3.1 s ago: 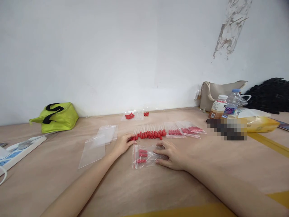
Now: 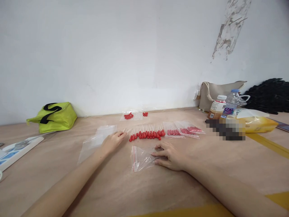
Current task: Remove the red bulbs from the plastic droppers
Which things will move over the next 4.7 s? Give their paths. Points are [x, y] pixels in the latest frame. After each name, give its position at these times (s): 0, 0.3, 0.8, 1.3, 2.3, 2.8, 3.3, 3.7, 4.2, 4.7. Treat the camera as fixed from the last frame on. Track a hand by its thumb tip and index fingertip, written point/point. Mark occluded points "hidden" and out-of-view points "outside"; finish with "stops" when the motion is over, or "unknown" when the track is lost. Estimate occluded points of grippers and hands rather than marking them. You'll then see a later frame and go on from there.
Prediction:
clear zip bag: [147, 159] [147, 158] [147, 159] [148, 159] [132, 172] [87, 160] [82, 164] stops
clear zip bag: [190, 128] [190, 128] [190, 128] [190, 128] [190, 128] [188, 129] [174, 124] [146, 162] [136, 167] [135, 171]
bunch of red-bulb droppers: [124, 133] [127, 137] stops
left hand: [122, 138]/[126, 135] [129, 141]/[130, 135] [129, 140]/[129, 135] [144, 169]/[150, 152] [124, 149]/[127, 141] [101, 143]/[103, 141] [120, 139]/[120, 135] [137, 158]/[136, 149] [129, 160]/[132, 152] [146, 153]/[152, 153]
right hand: [157, 163]/[151, 155] [157, 163]/[151, 155] [157, 165]/[151, 155] [158, 170]/[149, 153] [161, 153]/[156, 145] [199, 131]/[197, 133] [187, 119]/[187, 122] [154, 150]/[155, 154] [151, 160]/[154, 162] [146, 160]/[153, 163]

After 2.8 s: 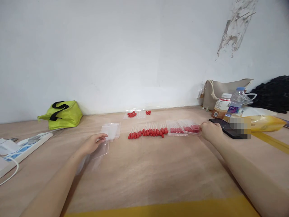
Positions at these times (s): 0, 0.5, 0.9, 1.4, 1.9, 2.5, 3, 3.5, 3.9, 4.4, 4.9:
clear zip bag: [191, 127] [177, 121] [150, 157] [141, 162] [140, 165] [140, 165] [140, 164] [140, 165] [139, 163] [140, 162] [143, 157]
left hand: [106, 139]/[107, 137] [124, 135]/[124, 132] [141, 154]/[140, 146] [133, 156]/[135, 148] [150, 149]/[155, 150] [152, 152]/[151, 154] [148, 150]/[150, 153] [149, 152]/[149, 155] [147, 151]/[147, 156] [142, 155]/[146, 148] [144, 161]/[148, 147]
right hand: [202, 130]/[201, 131] [190, 117]/[191, 120] [157, 146]/[159, 150] [154, 156]/[157, 157] [150, 156]/[156, 158] [150, 157]/[157, 160] [157, 154]/[153, 156] [157, 154]/[157, 159] [156, 156]/[156, 159] [155, 153]/[150, 151] [153, 155]/[151, 149]

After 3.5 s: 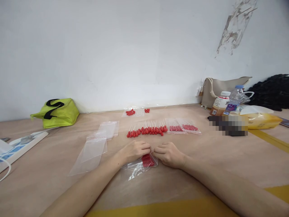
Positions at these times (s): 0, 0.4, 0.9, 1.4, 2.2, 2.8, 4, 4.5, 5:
clear zip bag: [140, 164] [138, 162] [140, 161] [142, 156] stops
bunch of red-bulb droppers: hidden hidden hidden [147, 151] [148, 152] [156, 147] [142, 133] [141, 129] [141, 128]
left hand: [148, 151]/[148, 154] [147, 150]/[147, 155] [142, 154]/[145, 147] [143, 160]/[147, 145] [144, 162]/[147, 147] [143, 161]/[146, 148] [147, 129]/[144, 130] [148, 126]/[143, 125] [148, 125]/[141, 126]
right hand: [156, 153]/[156, 157] [156, 154]/[156, 158] [154, 152]/[149, 150] [152, 153]/[150, 148] [153, 154]/[152, 151] [160, 148]/[161, 143] [156, 148]/[154, 142] [162, 142]/[161, 140] [160, 145]/[160, 144]

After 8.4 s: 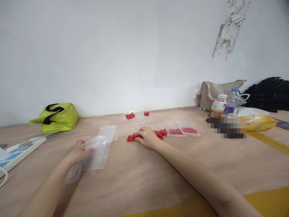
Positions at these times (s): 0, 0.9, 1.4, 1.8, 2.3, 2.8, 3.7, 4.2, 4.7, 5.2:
clear zip bag: [189, 129] [188, 129] [188, 123] [177, 134] [159, 155] [155, 155] [160, 161] [160, 161] [160, 162] [158, 165]
left hand: [94, 146]/[86, 143] [139, 140]/[137, 131] [140, 141]/[137, 129] [137, 143]/[138, 141] [151, 156]/[150, 154] [147, 155]/[145, 153] [151, 160]/[148, 154] [147, 158]/[147, 155] [149, 157]/[147, 155] [148, 158]/[144, 156]
right hand: [136, 139]/[137, 135] [189, 135]/[185, 129] [198, 119]/[198, 120] [178, 135]/[176, 135] [148, 161]/[145, 157] [152, 164]/[150, 146] [145, 153]/[143, 155] [147, 152]/[144, 153] [146, 152]/[146, 154] [146, 154]/[145, 156]

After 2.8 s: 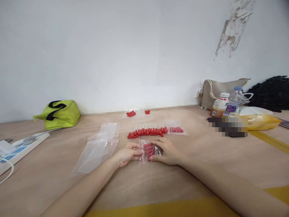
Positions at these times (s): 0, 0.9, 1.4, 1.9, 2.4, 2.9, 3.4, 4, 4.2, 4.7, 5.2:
clear zip bag: [154, 151] [160, 157] [159, 158] [160, 159] [157, 161] [153, 152] [153, 152] [154, 152] [154, 152] [155, 149] [154, 148]
bunch of red-bulb droppers: hidden hidden hidden hidden hidden hidden hidden hidden [148, 153] [147, 150] [143, 148]
left hand: [146, 152]/[145, 150] [150, 156]/[148, 151] [147, 154]/[147, 151] [149, 154]/[147, 152] [148, 154]/[144, 152] [139, 150]/[144, 150] [142, 153]/[143, 155] [146, 159]/[144, 156] [145, 156]/[144, 156] [143, 154]/[143, 154] [141, 149]/[141, 149]
right hand: [152, 160]/[150, 143] [145, 150]/[143, 152] [147, 149]/[144, 150] [146, 149]/[146, 151] [146, 150]/[145, 152] [157, 156]/[157, 148] [160, 154]/[161, 150] [157, 152]/[162, 148] [159, 153]/[163, 147] [161, 152]/[164, 147] [161, 149]/[162, 146]

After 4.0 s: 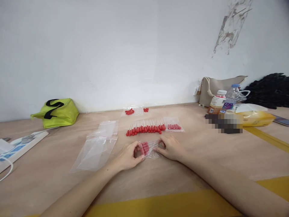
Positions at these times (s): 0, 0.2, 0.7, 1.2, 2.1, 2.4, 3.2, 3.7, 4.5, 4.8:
bunch of red-bulb droppers: hidden [145, 149] [145, 147] [140, 145] [108, 122] [124, 127] [123, 132] [126, 132] stops
left hand: [144, 156]/[142, 153] [142, 153]/[142, 152] [141, 151]/[141, 150] [139, 146]/[139, 146] [111, 124]/[108, 124] [124, 130]/[125, 130] [130, 138]/[127, 130] [137, 144]/[138, 143] [143, 147]/[140, 143] [140, 143]/[138, 142]
right hand: [155, 149]/[160, 145] [156, 150]/[160, 144] [158, 148]/[161, 144] [158, 146]/[160, 142] [158, 145]/[160, 143] [158, 146]/[160, 143] [158, 146]/[160, 143] [159, 146]/[159, 144] [158, 147]/[155, 141] [158, 147]/[155, 141]

